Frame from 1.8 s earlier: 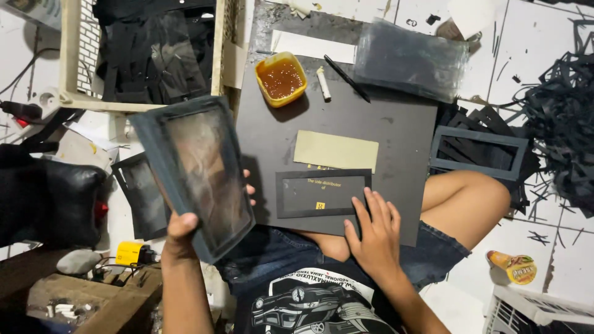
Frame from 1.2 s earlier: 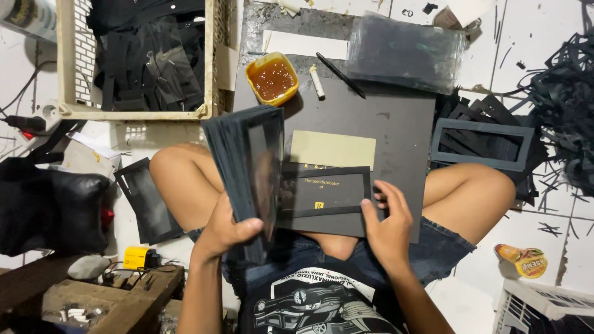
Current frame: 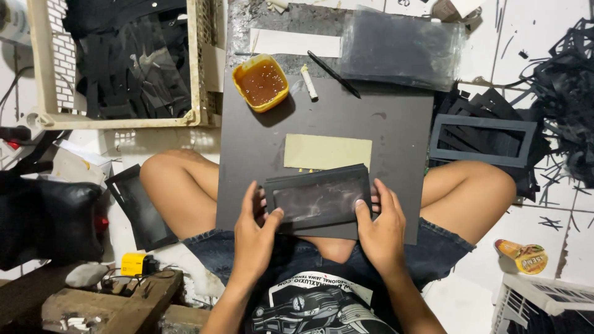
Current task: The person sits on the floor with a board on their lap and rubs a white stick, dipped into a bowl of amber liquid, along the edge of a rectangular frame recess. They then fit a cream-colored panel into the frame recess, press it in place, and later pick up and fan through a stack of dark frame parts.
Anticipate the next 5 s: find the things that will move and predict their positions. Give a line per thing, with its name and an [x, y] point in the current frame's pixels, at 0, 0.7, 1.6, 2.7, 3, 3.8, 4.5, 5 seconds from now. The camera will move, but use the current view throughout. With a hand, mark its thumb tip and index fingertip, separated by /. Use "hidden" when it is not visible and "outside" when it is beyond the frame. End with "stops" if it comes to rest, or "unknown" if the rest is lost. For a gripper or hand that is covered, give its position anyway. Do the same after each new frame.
stack of dark frames with clear windows: [318, 198] [325, 204] [326, 201] [326, 214] [322, 210] [325, 207] [300, 200] [99, 226]
left hand: [278, 214]/[256, 185] [283, 208]/[279, 191] [277, 220]/[279, 204] [270, 224]/[278, 204] [267, 220]/[276, 197] [270, 211]/[276, 193] [234, 220]/[241, 200] [126, 267]/[126, 260]
right hand: [361, 204]/[376, 182] [365, 203]/[372, 185] [360, 212]/[383, 166] [366, 214]/[371, 203] [362, 213]/[367, 200] [366, 213]/[370, 196] [352, 206]/[356, 190] [59, 197]/[59, 180]

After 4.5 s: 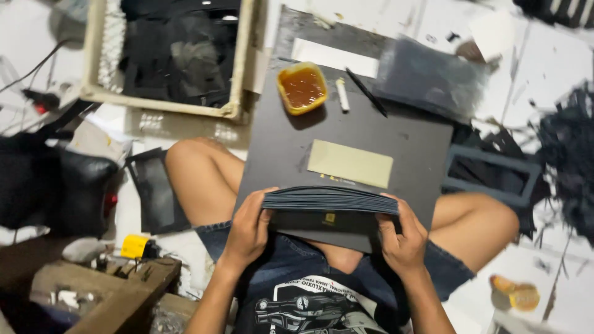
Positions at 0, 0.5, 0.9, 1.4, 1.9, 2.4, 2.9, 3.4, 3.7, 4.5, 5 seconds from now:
stack of dark frames with clear windows: [331, 199] [129, 194] [160, 179] [152, 177] [159, 179] [133, 177] [316, 183] [358, 207] [373, 204] stops
pile of black frames with clear windows: [158, 191] [158, 191] [158, 191] [158, 191] [149, 185] [118, 179] hidden hidden hidden hidden hidden
left hand: [268, 207]/[276, 190] [138, 242]/[137, 237] [172, 217]/[175, 223] [152, 207]/[160, 212] [157, 206]/[159, 217] [124, 209]/[121, 209] [268, 217]/[245, 180] [310, 226]/[306, 179] [339, 226]/[328, 179] [345, 234]/[329, 175] [346, 237]/[332, 174]
right hand: [377, 213]/[383, 199] [113, 155]/[112, 140] [143, 143]/[145, 137] [138, 152]/[143, 129] [141, 150]/[159, 134] [122, 138]/[122, 122] [366, 201]/[377, 159] [387, 231]/[410, 186] [399, 237]/[428, 187] [395, 243]/[425, 191] [394, 244]/[431, 187]

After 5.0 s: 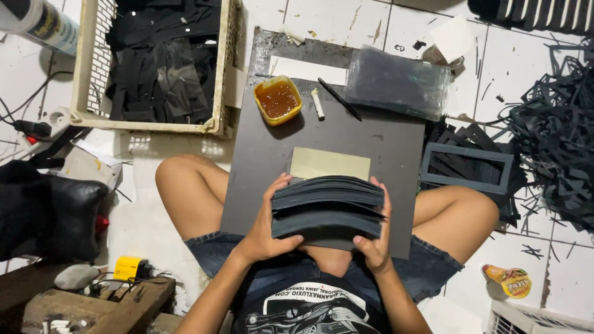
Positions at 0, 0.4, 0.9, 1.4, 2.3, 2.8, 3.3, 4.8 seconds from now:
left hand: [306, 240]/[287, 182] [304, 238]/[286, 186] [298, 234]/[285, 184] [298, 234]/[284, 183] [298, 235]/[284, 183] [297, 235]/[283, 183] [297, 235]/[283, 182] [295, 224]/[271, 213]
right hand: [352, 242]/[382, 184] [372, 229]/[387, 196] [374, 223]/[372, 215] [363, 222]/[362, 211] [345, 213]/[339, 201] [340, 222]/[335, 215] [342, 223]/[333, 215] [334, 201]/[334, 200]

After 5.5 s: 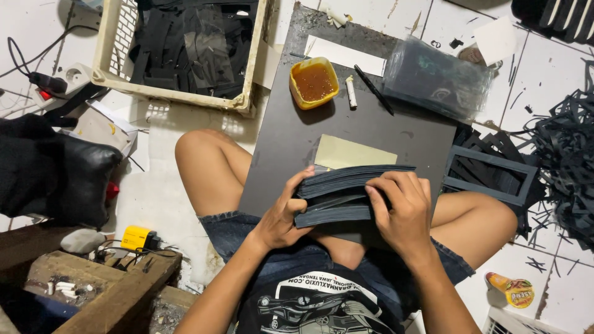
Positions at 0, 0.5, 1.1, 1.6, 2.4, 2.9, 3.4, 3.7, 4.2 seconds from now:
stack of dark frames with clear windows: [353, 195] [352, 197] [350, 201] [351, 204] [349, 199] [346, 199] [343, 193] [338, 190] [349, 206]
left hand: [318, 225]/[302, 212] [317, 225]/[305, 212] [309, 237]/[303, 215] [306, 243]/[304, 217] [301, 224]/[301, 209] [299, 229]/[300, 213] [305, 217]/[299, 214] [298, 212]/[298, 210] [302, 236]/[301, 218]
right hand: [368, 184]/[368, 184] [392, 190]/[391, 190] [373, 193]/[371, 193] [386, 195]/[386, 192] [412, 196]/[409, 186] [366, 202]/[363, 194] [374, 197]/[370, 187] [392, 199]/[385, 183] [424, 207]/[420, 192]

